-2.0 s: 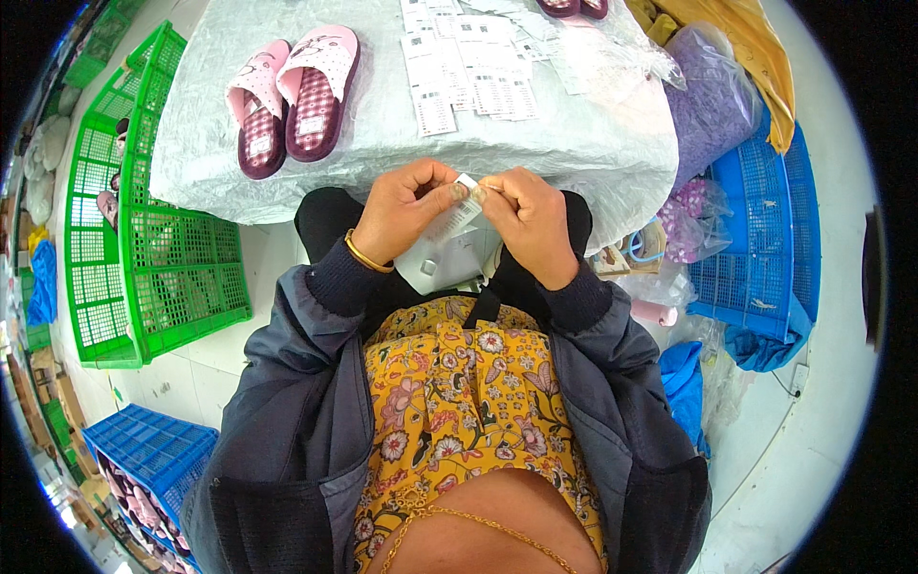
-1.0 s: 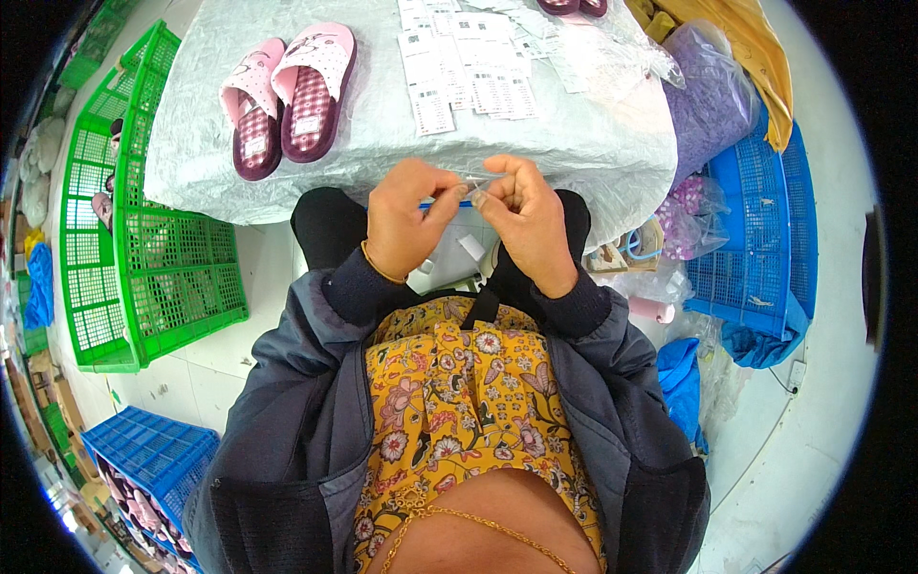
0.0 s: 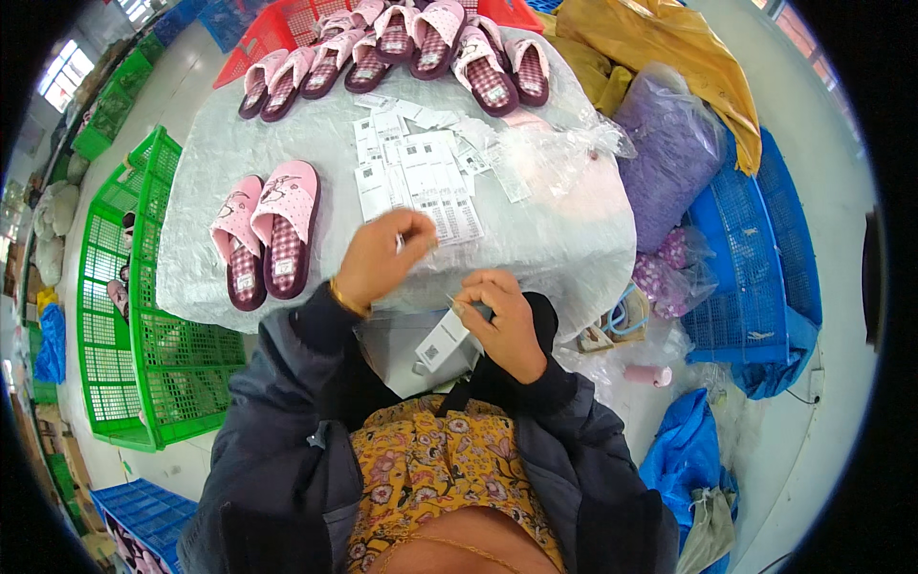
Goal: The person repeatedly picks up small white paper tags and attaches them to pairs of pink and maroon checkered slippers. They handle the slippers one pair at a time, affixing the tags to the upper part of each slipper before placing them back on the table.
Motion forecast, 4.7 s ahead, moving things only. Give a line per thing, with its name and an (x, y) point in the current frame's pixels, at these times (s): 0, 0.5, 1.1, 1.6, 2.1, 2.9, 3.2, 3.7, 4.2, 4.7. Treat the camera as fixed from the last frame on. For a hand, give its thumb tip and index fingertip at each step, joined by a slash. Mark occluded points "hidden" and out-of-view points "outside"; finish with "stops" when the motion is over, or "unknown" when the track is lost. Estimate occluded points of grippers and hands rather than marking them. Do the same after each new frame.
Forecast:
folded white QR-code tag: (442, 340) (474, 334) (459, 313) (459, 313) (457, 315) (468, 291) (466, 277) (465, 290) (474, 303) (457, 315)
white printed paper tag: hidden hidden hidden hidden (468, 133) (469, 164) (473, 224) (472, 249) (478, 276) (467, 302)
thin plastic tag string: (453, 300) (473, 308) hidden hidden hidden (497, 279) (495, 234) (488, 250) (488, 264) (485, 282)
left hand: (429, 238)/(427, 232) (397, 120)/(400, 107) (454, 161)/(471, 146) (439, 163)/(454, 149) (444, 154)/(449, 148) (468, 144)/(463, 129) (470, 218)/(467, 197) (467, 247)/(468, 229) (466, 266)/(472, 256) (474, 275)/(470, 273)
right hand: (461, 308)/(465, 303) (479, 314)/(482, 309) (478, 314)/(480, 310) (480, 317)/(482, 314) (478, 322)/(480, 319) (501, 278)/(503, 272) (496, 240)/(510, 215) (489, 258)/(496, 233) (491, 270)/(490, 255) (490, 292)/(498, 276)

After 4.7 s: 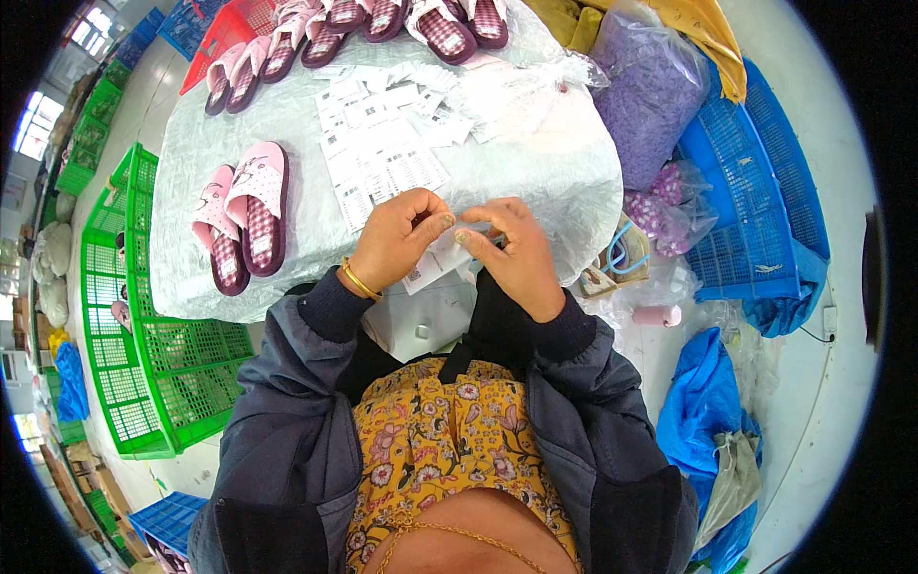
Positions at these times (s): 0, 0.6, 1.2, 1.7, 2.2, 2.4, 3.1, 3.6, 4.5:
pair of pink and maroon checkered slippers: (241, 215) (241, 215) (241, 215) (241, 215) (241, 215) (241, 215) (251, 219) (281, 223) (284, 229)
folded white QR-code tag: (435, 264) (488, 266) (490, 264) (490, 275) (469, 292) (440, 291) (366, 325) (299, 329) (333, 300)
white printed paper tag: (443, 250) (469, 246) (463, 244) (462, 256) (444, 276) (441, 271) (340, 306) (296, 320) (327, 302)
small white label: hidden (453, 131) (459, 183) (464, 203) (453, 243) hidden hidden hidden hidden
thin plastic tag string: (459, 227) (485, 220) (477, 193) (474, 204) (458, 236) (449, 242) (383, 272) (297, 274) (298, 203)
left hand: (447, 220)/(443, 220) (461, 137)/(444, 121) (449, 182)/(453, 173) (457, 206)/(459, 196) (448, 230)/(447, 228) (440, 241)/(436, 236) (229, 214)/(241, 193) (261, 209)/(267, 193) (277, 197)/(284, 194)
right hand: (465, 236)/(473, 218) (487, 222)/(486, 213) (480, 199)/(488, 176) (478, 211)/(481, 195) (465, 244)/(469, 233) (454, 248)/(458, 238) (391, 269)/(390, 259) (292, 261)/(291, 247) (303, 207)/(311, 191)

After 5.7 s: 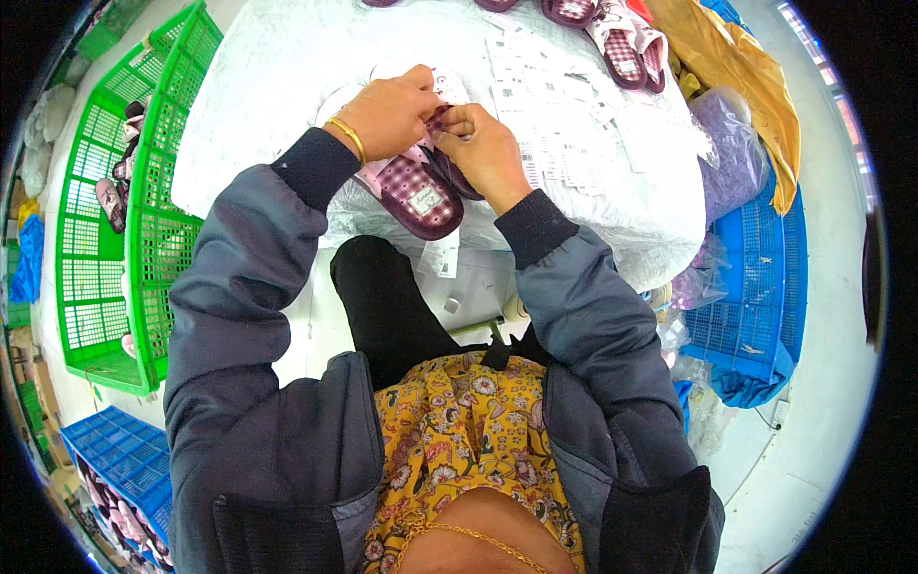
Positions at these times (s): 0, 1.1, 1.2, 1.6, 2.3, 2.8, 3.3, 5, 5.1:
pair of pink and maroon checkered slippers: (412, 158) (409, 146) (407, 146) (408, 145) (407, 145) (409, 146) (419, 146) (411, 138) (411, 138)
folded white QR-code tag: (445, 255) (435, 252) (435, 254) (433, 252) (434, 252) (433, 250) (438, 247) (463, 172) (463, 172)
thin plastic tag string: (433, 126) (418, 140) (415, 140) (416, 139) (418, 139) (416, 138) hidden (427, 165) (427, 166)
left hand: (420, 116)/(427, 110) (390, 152)/(401, 137) (391, 152)/(401, 136) (394, 152)/(403, 135) (395, 149)/(405, 135) (401, 139)/(407, 129) (391, 134)/(405, 118) (396, 153)/(396, 152) (395, 151)/(396, 151)
right hand: (439, 136)/(447, 126) (426, 166)/(428, 139) (427, 167)/(426, 142) (427, 161)/(426, 140) (427, 153)/(426, 136) (421, 148)/(426, 136) (459, 237)/(477, 219) (469, 184)/(473, 155) (469, 183)/(472, 156)

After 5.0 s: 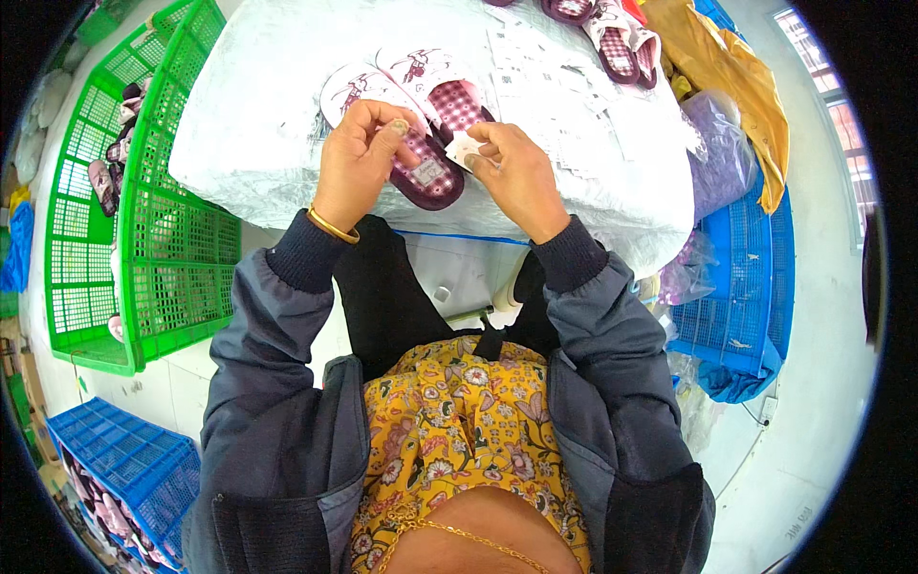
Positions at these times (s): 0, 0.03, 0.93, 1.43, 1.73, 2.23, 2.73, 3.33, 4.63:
folded white QR-code tag: (465, 149) (465, 149) (471, 166) (468, 167) (468, 169) (469, 171) (470, 173) (477, 175) hidden
thin plastic tag string: (430, 141) (430, 141) (452, 142) (449, 144) (447, 146) (444, 150) (442, 141) hidden hidden
left hand: (402, 125)/(403, 125) (401, 124)/(403, 125) (449, 146)/(438, 141) (442, 148)/(436, 141) (437, 149)/(434, 143) (434, 149)/(430, 144) (434, 144)/(431, 133) (313, 106)/(310, 104) outside
right hand: (469, 161)/(474, 135) (470, 160)/(473, 135) (462, 148)/(467, 139) (459, 153)/(462, 142) (455, 153)/(459, 148) (456, 156)/(455, 149) (454, 148)/(461, 142) (410, 120)/(427, 80) (507, 98)/(503, 93)

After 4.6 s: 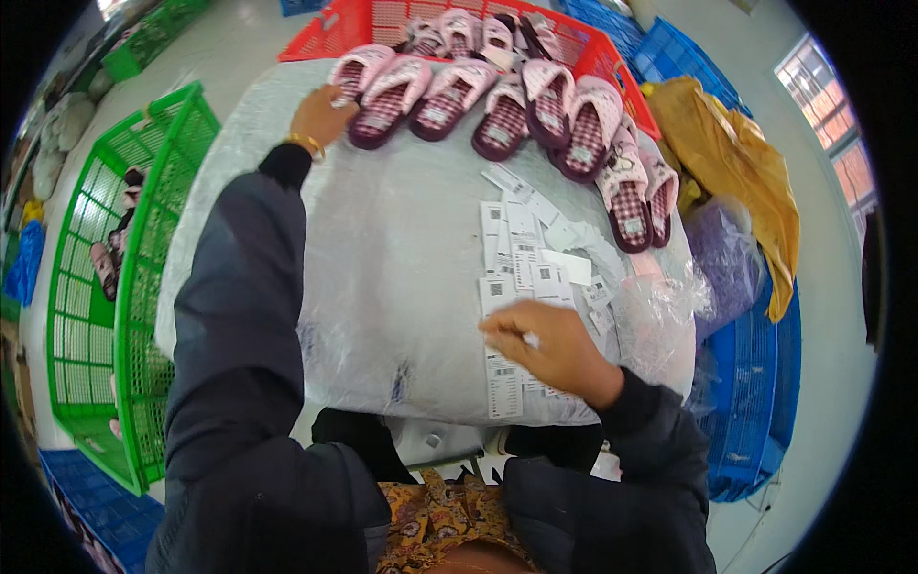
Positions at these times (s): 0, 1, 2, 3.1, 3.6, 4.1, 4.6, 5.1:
pair of pink and maroon checkered slippers: (376, 93) (397, 310) (409, 323) stops
left hand: (355, 105)/(338, 95) (372, 297)/(365, 280) (547, 359)/(553, 337) (611, 340)/(625, 329) (656, 555)/(662, 531) (550, 383)/(545, 376) (630, 251)/(634, 242) (634, 244)/(639, 236)
right hand: (491, 341)/(489, 327) outside (609, 330)/(609, 319) (553, 496)/(557, 488) (578, 431)/(577, 426) (574, 429)/(572, 425) (576, 433)/(576, 426) (580, 439)/(582, 433)

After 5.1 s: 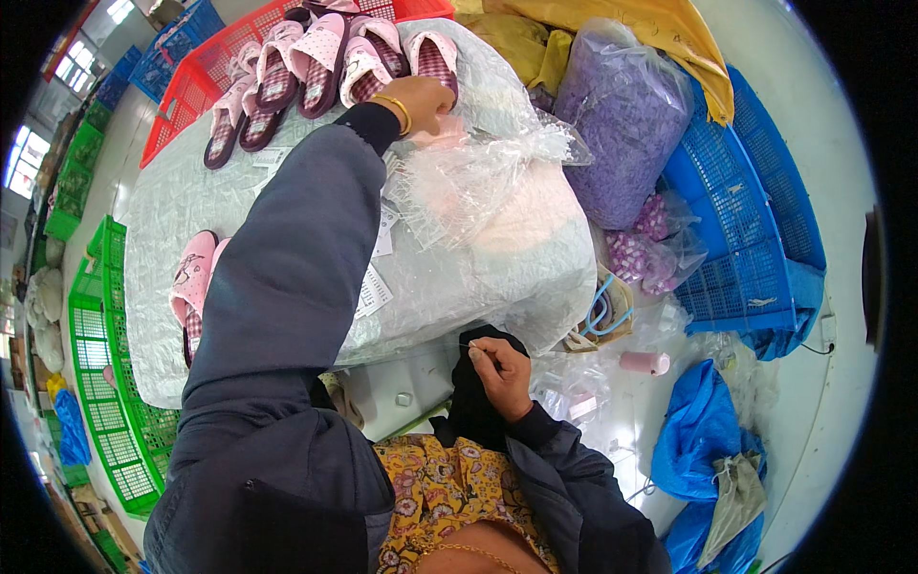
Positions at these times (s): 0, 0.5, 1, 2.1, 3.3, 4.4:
thin plastic tag string: (470, 346) (462, 346) (454, 379) (452, 414) (436, 425) (386, 395)
pink card tag: (443, 131) (430, 105) (387, 268) (381, 344) (395, 417) (404, 426)
left hand: (433, 124)/(436, 113) (425, 90)/(419, 85) (361, 269)/(370, 267) (359, 353)/(367, 344) (408, 392)/(408, 395) (317, 341)/(308, 323)
right hand: (472, 353)/(473, 345) (465, 353)/(466, 347) (449, 332)/(441, 340) (432, 362)/(435, 360) (419, 409)/(427, 409) (385, 394)/(386, 385)

